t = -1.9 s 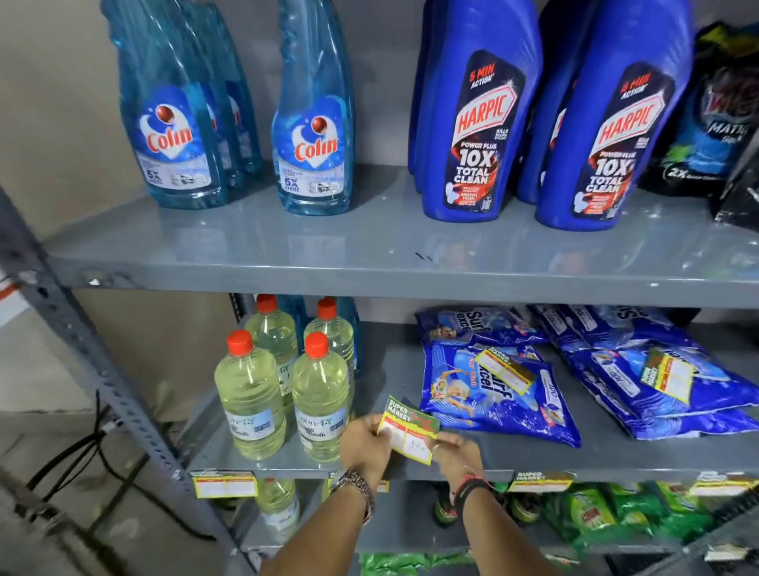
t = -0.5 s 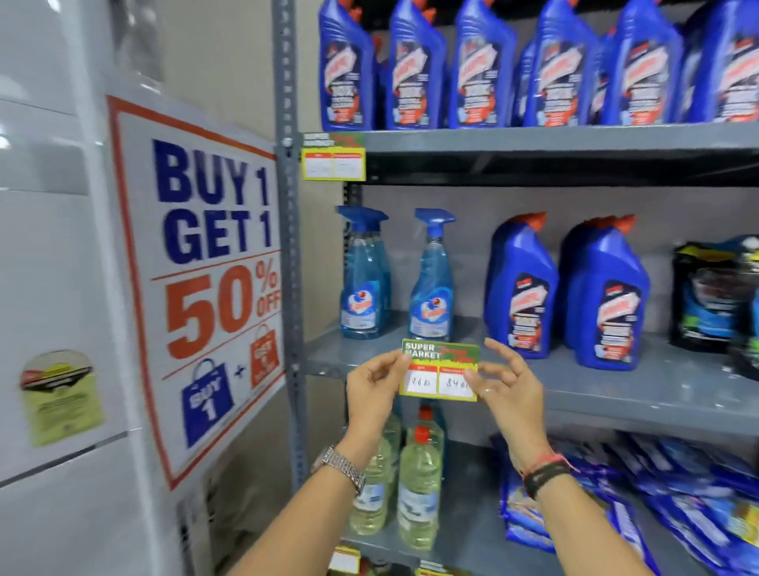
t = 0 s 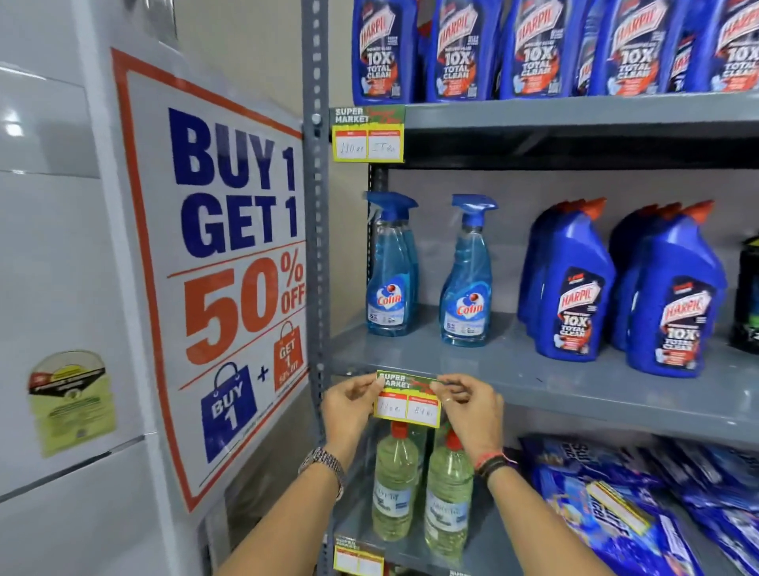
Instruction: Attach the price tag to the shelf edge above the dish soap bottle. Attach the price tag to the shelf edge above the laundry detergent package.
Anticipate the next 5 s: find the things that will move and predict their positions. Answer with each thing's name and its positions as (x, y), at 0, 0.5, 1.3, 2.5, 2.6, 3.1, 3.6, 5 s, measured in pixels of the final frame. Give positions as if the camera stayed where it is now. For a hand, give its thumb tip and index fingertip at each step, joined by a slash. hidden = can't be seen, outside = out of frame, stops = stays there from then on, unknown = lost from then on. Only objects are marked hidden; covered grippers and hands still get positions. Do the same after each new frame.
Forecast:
yellow and green price tag (30 Rs): (619, 508) (619, 508) (619, 508) (619, 508) (619, 508) (620, 505) (629, 505) (679, 355)
left hand: (382, 381)/(377, 377) (389, 378)/(384, 377) (404, 368)/(398, 361) (560, 516)/(574, 497) (591, 522)/(597, 510) (589, 491)/(593, 488) (607, 493)/(602, 486) (664, 357)/(651, 347)
right hand: (433, 383)/(436, 384) (438, 382)/(441, 388) (413, 375)/(425, 359) (661, 534)/(639, 497) (689, 551)/(670, 514) (651, 524)/(642, 530) (644, 519)/(641, 519) (739, 372)/(757, 349)

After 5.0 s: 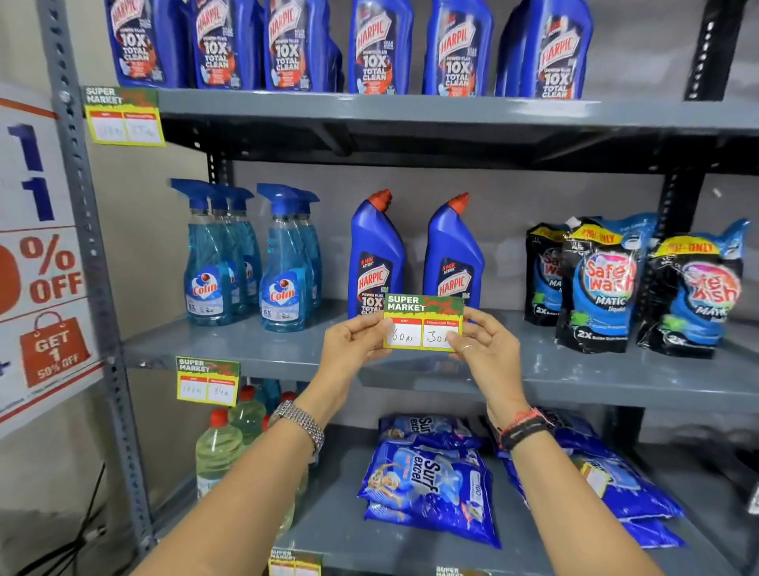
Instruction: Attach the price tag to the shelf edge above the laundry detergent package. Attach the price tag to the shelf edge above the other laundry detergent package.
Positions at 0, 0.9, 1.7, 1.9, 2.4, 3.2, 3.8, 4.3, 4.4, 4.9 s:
yellow and green price tag (30 Rs): (423, 323) (408, 394) (409, 393) (410, 393) (409, 393) (402, 393) stops
yellow and green price tag (249 Rs): (594, 477) (594, 477) (594, 477) (594, 477) (594, 477) (594, 477) (575, 488) (633, 484) (663, 465) (701, 307)
left hand: (390, 324)/(389, 317) (384, 387)/(377, 388) (407, 373)/(405, 363) (404, 375)/(402, 363) (370, 376)/(392, 360) (536, 504)/(533, 490) (576, 484)/(569, 489) (607, 467)/(602, 461) (637, 450)/(633, 441) (686, 286)/(681, 274)
right hand: (446, 333)/(455, 312) (430, 380)/(434, 386) (411, 373)/(430, 358) (421, 373)/(428, 358) (447, 375)/(433, 361) (641, 525)/(632, 493) (593, 472)/(591, 473) (664, 487)/(671, 480) (701, 471)/(696, 465) (745, 315)/(756, 303)

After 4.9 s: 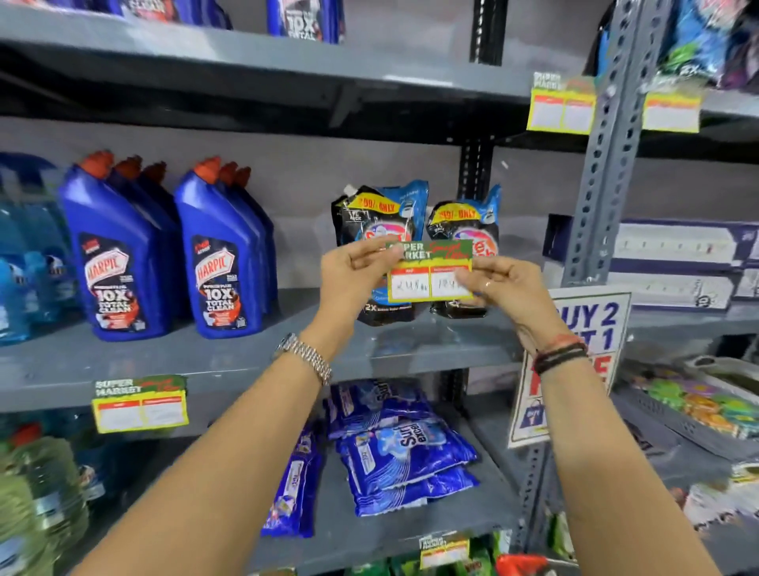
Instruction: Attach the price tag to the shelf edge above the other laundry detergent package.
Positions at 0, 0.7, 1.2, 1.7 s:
yellow and green price tag (249 Rs): (429, 272) (448, 372) stops
left hand: (400, 252)/(397, 240) (431, 347)/(423, 353) (433, 358)/(422, 359) (445, 354)/(445, 338)
right hand: (456, 276)/(464, 264) (470, 367)/(474, 363) (470, 365)/(482, 370) (456, 352)/(466, 336)

